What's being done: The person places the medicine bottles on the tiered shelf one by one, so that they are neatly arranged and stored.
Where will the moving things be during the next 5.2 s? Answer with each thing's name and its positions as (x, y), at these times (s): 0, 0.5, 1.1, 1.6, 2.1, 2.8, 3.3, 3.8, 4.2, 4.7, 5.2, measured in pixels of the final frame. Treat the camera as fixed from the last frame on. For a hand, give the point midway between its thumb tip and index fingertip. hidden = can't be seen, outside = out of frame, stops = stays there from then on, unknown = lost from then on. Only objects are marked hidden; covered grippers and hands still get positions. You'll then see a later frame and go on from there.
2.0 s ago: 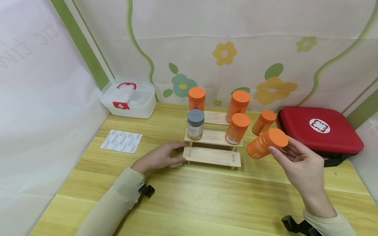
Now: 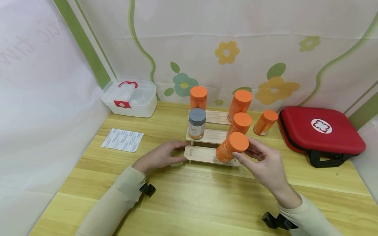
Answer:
orange medicine bottle: (232, 147) (224, 147) (216, 146) (209, 147) (204, 146) (197, 146) stops
right hand: (238, 148) (230, 147) (222, 147) (213, 147) (207, 146) (198, 145) (195, 143) (194, 144) (195, 144) (195, 144) (202, 146)

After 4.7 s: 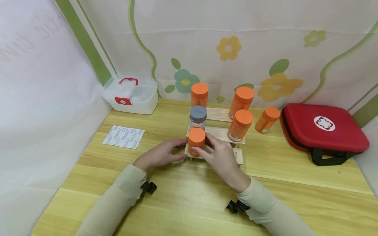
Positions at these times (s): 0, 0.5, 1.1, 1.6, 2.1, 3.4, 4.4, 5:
right hand: (196, 141) (202, 143) (211, 145) (220, 147) (232, 147) (265, 137) (281, 123) (280, 117)

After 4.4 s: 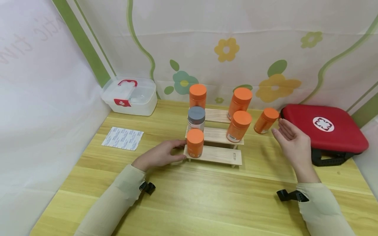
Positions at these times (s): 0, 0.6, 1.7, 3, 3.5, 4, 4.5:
orange medicine bottle: (266, 121) (266, 121) (266, 121) (265, 122) (265, 124) (266, 127) (266, 130)
right hand: (280, 124) (279, 117) (274, 115) (272, 117) (273, 120) (273, 125) (273, 128)

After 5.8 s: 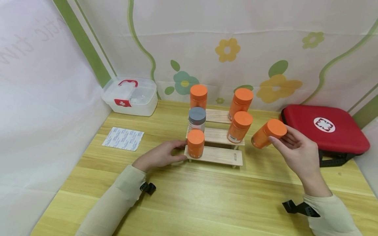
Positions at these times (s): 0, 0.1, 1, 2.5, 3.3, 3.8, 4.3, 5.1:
orange medicine bottle: (268, 134) (269, 134) (261, 143) (238, 149) stops
right hand: (276, 133) (276, 134) (270, 145) (244, 150) stops

